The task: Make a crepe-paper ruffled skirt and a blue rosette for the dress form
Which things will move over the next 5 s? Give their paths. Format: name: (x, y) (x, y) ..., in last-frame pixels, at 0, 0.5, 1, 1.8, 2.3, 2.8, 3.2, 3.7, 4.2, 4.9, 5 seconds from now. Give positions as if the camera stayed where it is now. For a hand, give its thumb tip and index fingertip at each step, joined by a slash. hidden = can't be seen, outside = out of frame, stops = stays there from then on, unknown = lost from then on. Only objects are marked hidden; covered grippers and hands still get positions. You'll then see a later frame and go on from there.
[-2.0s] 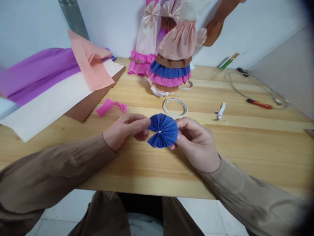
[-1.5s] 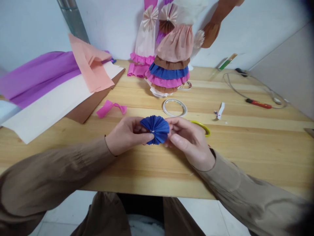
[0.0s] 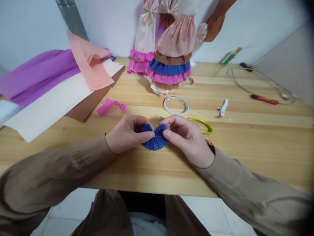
left hand: (159, 138)/(153, 135) (167, 137)/(155, 132) (161, 145)/(158, 143) (160, 144)/(154, 138) (161, 145)/(158, 140) unknown
right hand: (158, 132)/(162, 130) (157, 131)/(162, 132) (154, 139)/(156, 133) (155, 136)/(159, 131) (157, 136)/(159, 132) (156, 137)/(159, 135) (158, 137)/(162, 137) (159, 138)/(166, 138) (160, 136)/(168, 141) (159, 137)/(162, 136) (162, 133)/(167, 135)

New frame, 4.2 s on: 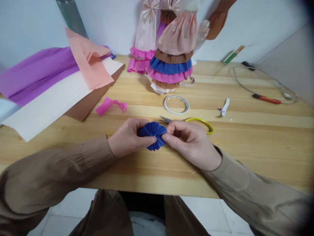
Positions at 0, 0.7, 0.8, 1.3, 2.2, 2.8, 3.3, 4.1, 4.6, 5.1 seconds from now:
blue crepe-paper rosette: (153, 136) (153, 138) (156, 134) (162, 131) (158, 133) (154, 124) (147, 105) (149, 93) (183, 87) (180, 91)
red and yellow handled scissors: (193, 124) (193, 124) (193, 124) (193, 124) (193, 124) (186, 126) (183, 127) (204, 139) (215, 113) (215, 117)
left hand: (160, 144)/(160, 136) (161, 147)/(161, 141) (164, 147)/(163, 137) (154, 115)/(160, 121) (157, 125)/(159, 123) (155, 124)/(153, 122) (144, 105)/(140, 103) (153, 94)/(148, 89) (184, 90)/(177, 85) (182, 95)/(176, 89)
right hand: (160, 136)/(168, 141) (159, 137)/(162, 135) (161, 133)/(167, 135) (173, 130)/(169, 133) (161, 135)/(162, 120) (171, 122)/(168, 115) (190, 128)/(180, 118) (194, 144)/(188, 118) (202, 123)/(200, 94) (214, 122)/(203, 100)

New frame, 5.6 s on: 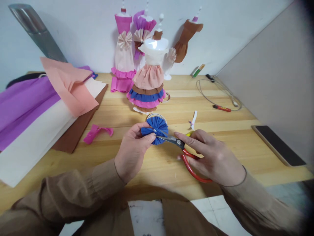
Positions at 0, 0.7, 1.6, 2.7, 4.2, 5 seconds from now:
left hand: (157, 134)/(152, 126) (158, 135)/(153, 126) (159, 136)/(154, 126) (159, 135)/(154, 126) (161, 139)/(156, 129) (160, 140)/(155, 130)
right hand: (180, 151)/(174, 133) (184, 151)/(179, 134) (182, 151)/(178, 136) stops

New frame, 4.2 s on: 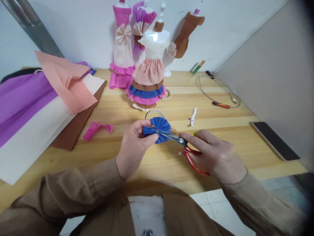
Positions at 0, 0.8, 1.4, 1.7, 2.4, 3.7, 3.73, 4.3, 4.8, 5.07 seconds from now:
blue crepe-paper rosette: (158, 130) (158, 131) (157, 130) (153, 124) (157, 124) (154, 123) stops
red and yellow handled scissors: (184, 144) (183, 144) (182, 141) (191, 139) (167, 143) stops
left hand: (161, 135)/(155, 125) (160, 136)/(155, 126) (159, 135)/(154, 125) (155, 129)/(152, 121) (158, 129)/(155, 117) (156, 118)/(151, 123) (156, 118)/(151, 123) (153, 119)/(150, 122) (154, 119)/(150, 122) (155, 120)/(151, 125)
right hand: (184, 143)/(179, 134) (180, 145)/(178, 134) (178, 141)/(176, 134) (181, 141)/(181, 131) (171, 143)/(165, 134) (158, 121)/(160, 126) (159, 121)/(160, 126) (157, 125)/(156, 123) (166, 124)/(166, 115) (162, 125)/(159, 128)

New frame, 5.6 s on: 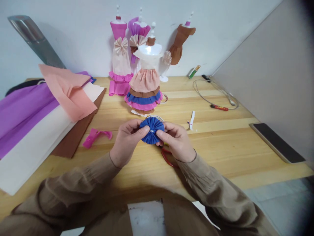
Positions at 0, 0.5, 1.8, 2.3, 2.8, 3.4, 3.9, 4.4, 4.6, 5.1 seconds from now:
blue crepe-paper rosette: (152, 130) (153, 129) (151, 129) (151, 130) (147, 127) (134, 112) (135, 114) stops
left hand: (152, 127)/(149, 130) (155, 129)/(153, 122) (151, 128)/(150, 131) (155, 129)/(154, 126) (153, 125)/(152, 122) (139, 109)/(139, 111) (138, 111)/(140, 115) (141, 113)/(141, 115) stops
right hand: (156, 131)/(158, 136) (154, 131)/(164, 139) (160, 136)/(157, 132) (157, 129)/(159, 131) (174, 144)/(170, 136) (158, 147)/(153, 143) (147, 133)/(147, 137) (158, 122)/(158, 126) (158, 122)/(156, 125) (158, 124)/(159, 126)

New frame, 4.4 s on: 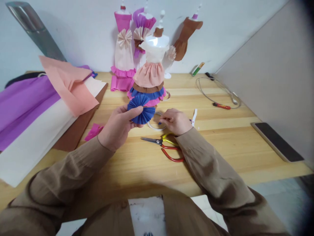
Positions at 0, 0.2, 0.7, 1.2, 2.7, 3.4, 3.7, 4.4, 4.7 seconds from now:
blue crepe-paper rosette: (141, 109) (142, 110) (141, 110) (141, 111) (144, 113) (147, 116) (147, 116) stops
red and yellow handled scissors: (164, 144) (164, 144) (164, 144) (164, 144) (166, 146) (181, 134) (177, 133) (179, 133) (180, 133)
small blue paper scrap: (160, 123) (160, 123) (156, 121) hidden (190, 117) stops
left hand: (145, 107)/(144, 110) (145, 107)/(145, 112) (145, 107)/(145, 111) (146, 108)/(145, 112) (149, 112)/(151, 114) (153, 120)/(151, 119) (153, 121)/(152, 119) (154, 123)/(152, 121) (155, 122)/(151, 123)
right hand: (160, 119)/(160, 122) (160, 119)/(158, 121) (160, 120)/(161, 123) (163, 111)/(161, 115) (179, 152)/(166, 143) (175, 149)/(173, 133) (173, 145)/(168, 131) (175, 145)/(169, 132) (176, 145)/(170, 133)

